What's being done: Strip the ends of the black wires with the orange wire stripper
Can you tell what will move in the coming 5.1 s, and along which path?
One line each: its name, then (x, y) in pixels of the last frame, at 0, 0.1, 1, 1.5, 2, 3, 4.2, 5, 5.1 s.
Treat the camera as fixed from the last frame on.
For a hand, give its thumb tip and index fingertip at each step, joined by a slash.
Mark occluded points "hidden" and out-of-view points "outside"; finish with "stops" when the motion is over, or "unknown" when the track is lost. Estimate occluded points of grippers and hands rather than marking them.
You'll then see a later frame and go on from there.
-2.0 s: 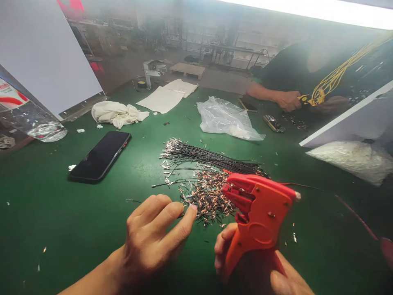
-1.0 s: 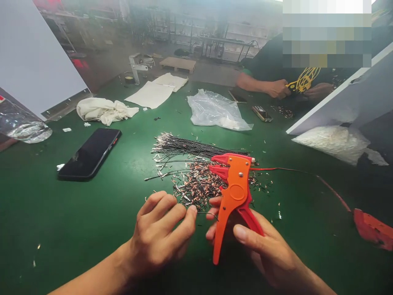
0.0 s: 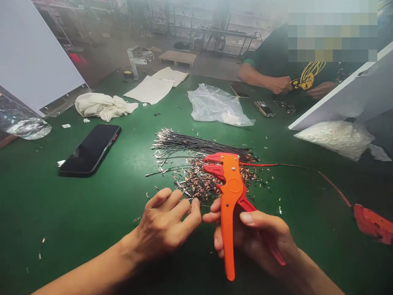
orange wire stripper: (233, 189) (232, 189) (237, 183) (230, 187) (219, 199) (210, 202) (211, 197) (224, 192) (222, 194)
black wire with metal terminal: (190, 206) (192, 205) (198, 202) hidden hidden hidden (158, 200) (185, 186) (192, 198)
left hand: (194, 210)/(199, 207) (194, 211)/(199, 208) (191, 197)/(194, 195) (193, 197)/(202, 190) (196, 203)/(208, 199) (190, 206)/(195, 214) (194, 213)/(195, 223) (179, 182)/(186, 180) (176, 178)/(186, 169)
right hand: (239, 216)/(215, 209) (236, 213)/(216, 206) (240, 213)/(221, 196) (247, 219)/(214, 196) (235, 243)/(198, 225) (225, 248)/(199, 224) (215, 238)/(200, 240) (227, 231)/(211, 214) (227, 234)/(209, 216)

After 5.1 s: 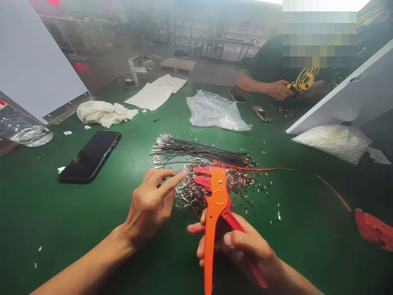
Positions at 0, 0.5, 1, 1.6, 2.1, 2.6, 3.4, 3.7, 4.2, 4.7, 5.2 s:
orange wire stripper: (219, 200) (229, 196) (226, 202) (220, 217) (217, 222) (226, 207) (216, 219) (225, 222) (228, 225) (229, 224) (229, 229)
black wire with metal terminal: (189, 204) (199, 211) (189, 194) (170, 175) (140, 166) (137, 187) (161, 271) (178, 268) (182, 268) (160, 261) (146, 262)
left hand: (173, 184)/(183, 175) (203, 229)/(194, 240) (193, 201)/(193, 210) (165, 171)/(165, 181) (165, 178)/(166, 181) (170, 194)/(177, 194) (184, 226)/(194, 228) (189, 233)/(199, 235) (193, 247)/(200, 250) (193, 248)/(202, 246) (194, 247)/(203, 244)
right hand: (223, 241)/(206, 222) (237, 235)/(216, 214) (239, 251)/(208, 227) (231, 283)/(202, 239) (230, 290)/(199, 247) (234, 258)/(208, 225) (219, 284)/(191, 247) (225, 282)/(202, 246) (226, 276)/(204, 256) (225, 266)/(208, 256) (222, 276)/(216, 270)

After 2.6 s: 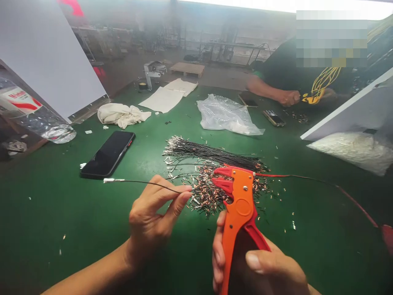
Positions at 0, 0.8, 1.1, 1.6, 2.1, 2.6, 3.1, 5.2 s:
orange wire stripper: (241, 210) (230, 221) (240, 225) (242, 229) (243, 227) (243, 232) (241, 218) (244, 207)
black wire with metal terminal: (155, 184) (178, 266) (194, 265) (200, 266) (178, 256) (165, 256) (159, 226) (207, 210)
left hand: (185, 193)/(193, 193) (199, 226)/(208, 229) (204, 233)/(214, 236) (210, 246)/(217, 250) (210, 247)/(218, 246) (211, 247)/(219, 244) (206, 229)/(215, 233) (213, 221)/(219, 224)
right hand: (251, 261)/(221, 227) (235, 286)/(205, 247) (241, 284)/(216, 247) (242, 279)/(218, 257) (240, 269)/(222, 258) (237, 278)/(229, 273) (238, 244)/(228, 257) (264, 244)/(226, 231)

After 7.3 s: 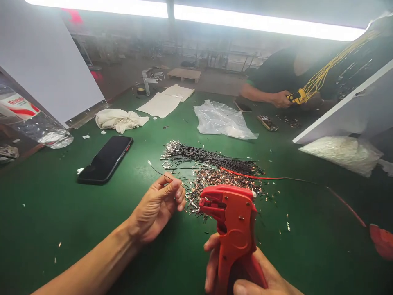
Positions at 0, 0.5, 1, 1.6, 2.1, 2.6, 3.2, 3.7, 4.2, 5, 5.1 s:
orange wire stripper: (237, 238) (235, 240) (230, 245) (227, 247) (225, 246) (226, 246) (224, 242) (227, 239) (232, 235) (236, 231) (236, 228)
black wire with metal terminal: (168, 177) (169, 177) (176, 183) (182, 185) (181, 185) (180, 183) (181, 183) (181, 181) (180, 183) (185, 196) (186, 196)
left hand: (184, 181)/(173, 190) (183, 179)/(175, 191) (189, 186)/(180, 196) (192, 186)/(185, 197) (193, 189)/(184, 198) (192, 187)/(182, 197) (194, 187)/(182, 195) (194, 187)/(182, 197) (194, 188)/(182, 196) (187, 199)/(201, 196) (191, 201)/(201, 200)
right hand: (235, 294)/(207, 249) (228, 293)/(207, 251) outside/(206, 259) outside/(206, 273) outside/(206, 272) outside/(212, 275) (222, 283)/(215, 273) (223, 277)/(217, 268) (228, 271)/(223, 266) (237, 265)/(230, 271) (237, 262)/(231, 270)

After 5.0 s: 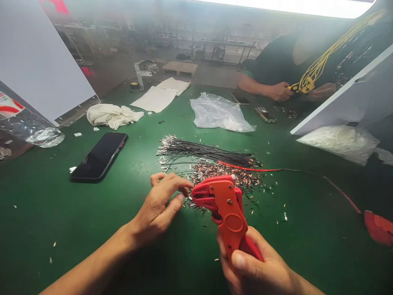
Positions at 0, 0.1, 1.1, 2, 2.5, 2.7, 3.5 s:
orange wire stripper: (233, 223) (233, 220) (229, 225) (231, 234) (232, 242) (232, 244) (238, 240)
black wire with metal terminal: (181, 190) (182, 191) (182, 193) (178, 200) (179, 206) (178, 206) (180, 199)
left hand: (183, 194)/(197, 189) (186, 196)/(197, 194) (185, 195)/(193, 197) (185, 200)/(191, 209) (189, 205)/(194, 215) (189, 204)/(193, 214) (192, 201)/(191, 204)
right hand: (234, 256)/(227, 262) (234, 254)/(228, 262) (238, 270)/(221, 269) (239, 288)/(219, 275) (229, 292)/(217, 276) (228, 292)/(216, 276) (238, 280)/(222, 272)

